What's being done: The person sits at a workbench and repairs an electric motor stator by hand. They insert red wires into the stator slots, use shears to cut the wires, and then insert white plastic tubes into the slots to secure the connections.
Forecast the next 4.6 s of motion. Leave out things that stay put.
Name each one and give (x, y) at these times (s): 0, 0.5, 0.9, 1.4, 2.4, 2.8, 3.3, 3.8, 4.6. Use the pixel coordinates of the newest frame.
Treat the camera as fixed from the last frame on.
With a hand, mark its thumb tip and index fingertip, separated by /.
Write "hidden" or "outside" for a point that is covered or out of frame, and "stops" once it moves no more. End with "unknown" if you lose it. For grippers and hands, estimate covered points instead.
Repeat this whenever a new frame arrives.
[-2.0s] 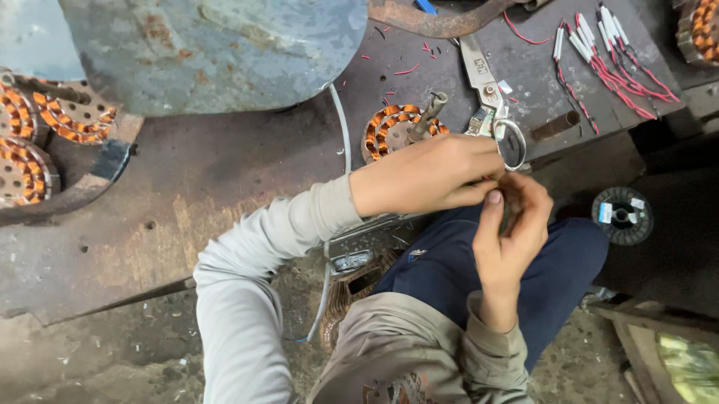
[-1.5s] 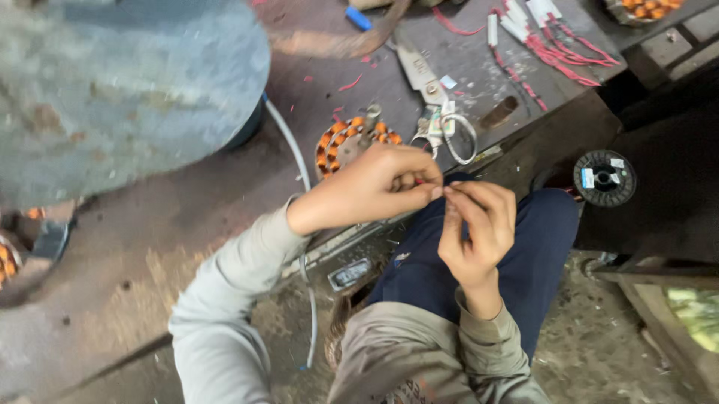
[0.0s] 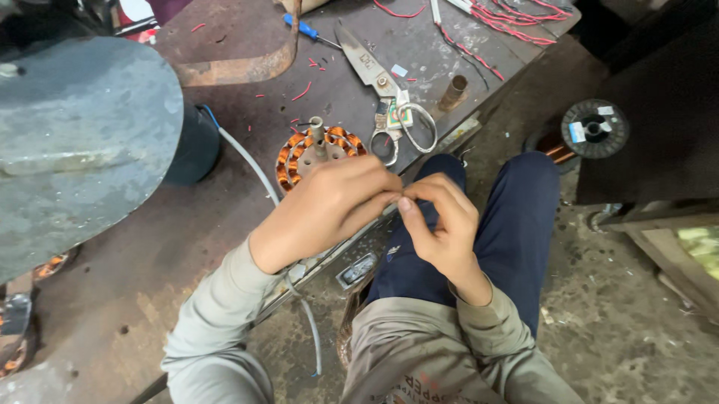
red and black lead wires with white sleeves: hidden hidden (373, 185) hidden hidden hidden hidden (328, 181) (360, 197)
left hand: (389, 209)/(392, 192) (389, 223)/(387, 201) (386, 199)/(383, 189) (389, 208)/(389, 196) (383, 208)/(383, 193) (365, 187)/(358, 174) (346, 212)/(356, 192) (357, 251)/(378, 238) (321, 190)/(333, 178)
right hand: (406, 199)/(412, 195) (407, 190)/(412, 211) (397, 193)/(403, 178) (409, 189)/(405, 199) (402, 190)/(395, 194) (415, 183)/(405, 193) (366, 201)/(371, 188) (361, 224)/(353, 189) (374, 200)/(366, 189)

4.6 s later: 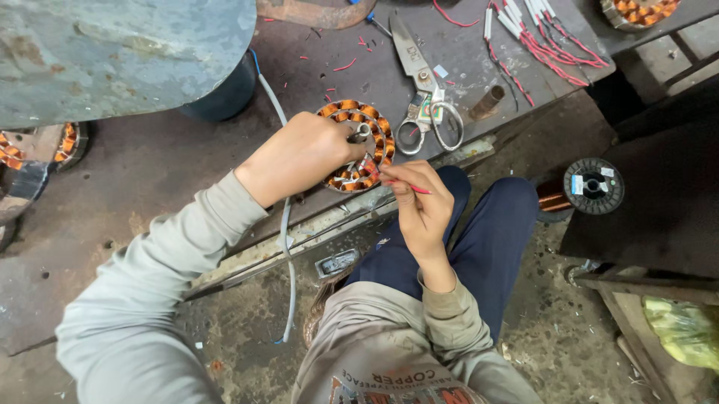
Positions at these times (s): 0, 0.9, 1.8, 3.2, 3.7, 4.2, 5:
copper-wound motor stator with shaft: (352, 146) (357, 143) (343, 141) (337, 138) stops
red and black lead wires with white sleeves: (380, 174) (386, 166) (375, 172) (362, 161) (373, 162) (354, 181) (353, 162)
left hand: (344, 158)/(357, 151) (334, 145)/(358, 132) (328, 149)/(353, 143) (344, 176)/(344, 158) (341, 188)/(343, 175) (325, 198)/(330, 181) (321, 199)/(330, 183)
right hand: (392, 180)/(387, 168) (402, 178)/(389, 174) (397, 186)/(383, 176) (390, 168)/(367, 169) (384, 169)/(389, 152) (344, 189)/(344, 178) (342, 189)/(341, 182)

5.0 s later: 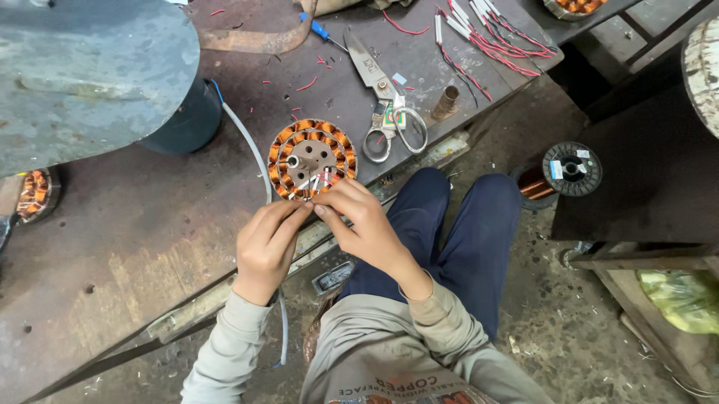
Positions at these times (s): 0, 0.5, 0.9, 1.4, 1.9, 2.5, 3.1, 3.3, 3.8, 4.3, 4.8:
left hand: (299, 221)/(305, 204) (300, 212)/(298, 204) (304, 207)/(289, 201) (294, 211)/(274, 210) (286, 214)/(266, 215) (273, 218)/(266, 204) (287, 224)/(283, 214) (291, 213)/(293, 208) (274, 228)/(284, 208) (278, 212)/(278, 206) (289, 215)/(283, 209)
right hand: (318, 209)/(316, 202) (317, 207)/(313, 191) (315, 202)/(306, 190) (307, 210)/(295, 195) (301, 215)/(291, 204) (304, 215)/(303, 212) (304, 215)/(303, 212) (308, 212)/(303, 209) (304, 213)/(304, 211) (307, 208)/(300, 200) (311, 207)/(309, 200)

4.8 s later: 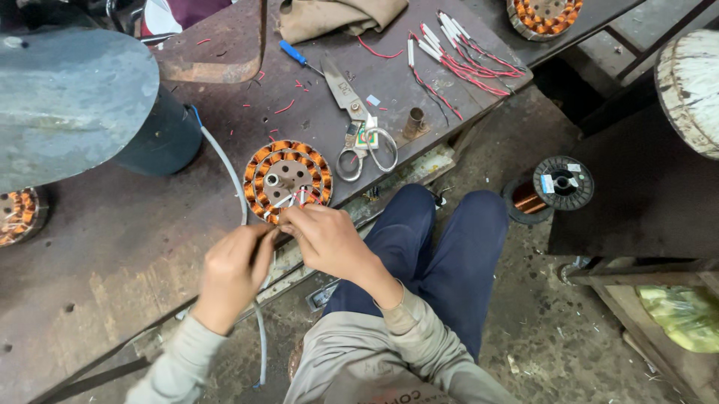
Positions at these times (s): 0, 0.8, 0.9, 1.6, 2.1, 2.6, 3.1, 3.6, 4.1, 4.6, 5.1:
red and black lead wires with white sleeves: (304, 198) (316, 203) (314, 198) (309, 197) (302, 200) (304, 198) (304, 204) (300, 210) (309, 200) (287, 213) (284, 219)
left hand: (270, 237)/(264, 231) (276, 256)/(284, 232) (285, 243)/(283, 232) (264, 251)/(277, 227) (277, 236)/(283, 242) (285, 241)/(281, 229) (281, 247)/(272, 237) (274, 258)/(275, 242) (284, 238)/(293, 243) (283, 229)/(284, 218) (277, 209)/(260, 198)
right hand: (291, 228)/(288, 222) (300, 231)/(301, 224) (304, 228)/(301, 220) (299, 231)/(299, 223) (296, 230)/(294, 224) (299, 229)/(296, 223) (293, 233)/(294, 229) (294, 237)/(296, 234) (300, 231)/(297, 227) (292, 227)/(288, 198) (309, 209)/(304, 198)

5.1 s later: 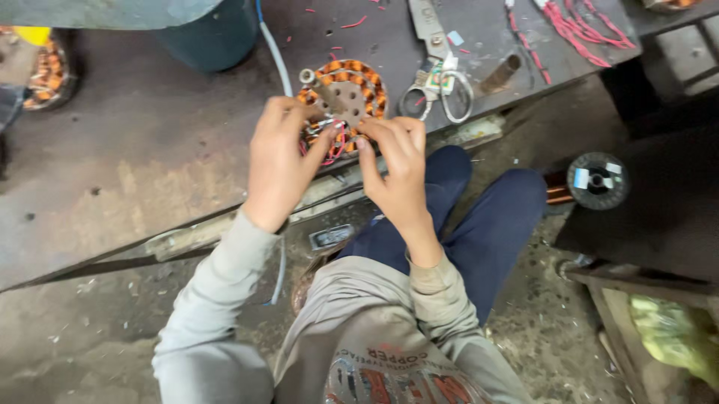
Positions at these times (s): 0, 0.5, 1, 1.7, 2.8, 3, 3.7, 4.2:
red and black lead wires with white sleeves: (331, 147) (336, 140) (326, 150) (332, 145) (311, 128) (312, 131) (316, 138) (319, 139)
left hand: (326, 134)/(312, 117) (330, 115)/(319, 108) (312, 129)/(311, 106) (311, 132)/(324, 105) (304, 113)/(303, 107) (304, 116)/(303, 111) (310, 117)/(307, 110) (299, 129)/(286, 108)
right hand: (363, 142)/(362, 128) (356, 147)/(358, 138) (357, 147)/(359, 141) (355, 139)/(357, 131) (313, 102)/(303, 72) (314, 100)/(304, 76) (308, 100)/(307, 87) (320, 84)/(324, 70)

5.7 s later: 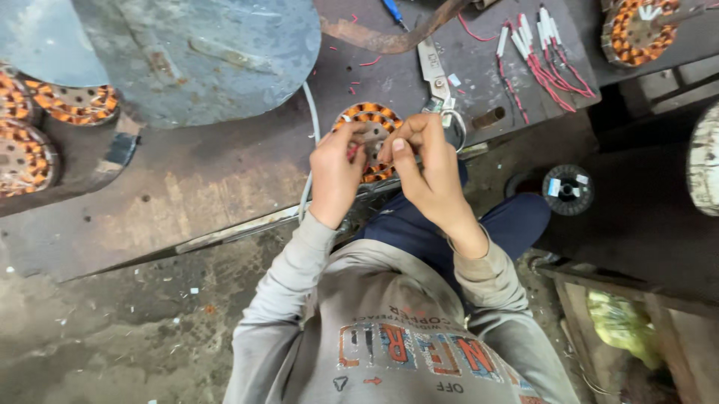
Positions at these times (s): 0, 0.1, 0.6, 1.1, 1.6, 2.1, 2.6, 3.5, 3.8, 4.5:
red and black lead wires with white sleeves: (354, 151) (352, 150) (362, 146) (369, 143) (358, 149) (364, 147) (359, 148) (357, 148) (357, 143) (357, 133)
left hand: (360, 149)/(361, 129) (359, 147)/(359, 125) (360, 143)/(358, 129) (361, 145)/(358, 133) (364, 159)/(353, 143) (364, 160)/(357, 148) (360, 155)/(357, 142) (358, 160)/(358, 136) (350, 150)/(353, 130) (359, 150)/(362, 130)
right hand: (399, 141)/(404, 135) (400, 139)/(404, 135) (421, 133)/(425, 130) (448, 138)/(454, 137) (469, 127)/(480, 130) (406, 151)/(417, 140) (374, 148)/(393, 158) (373, 141)/(385, 149) (378, 131)/(387, 138) (379, 116)/(394, 136)

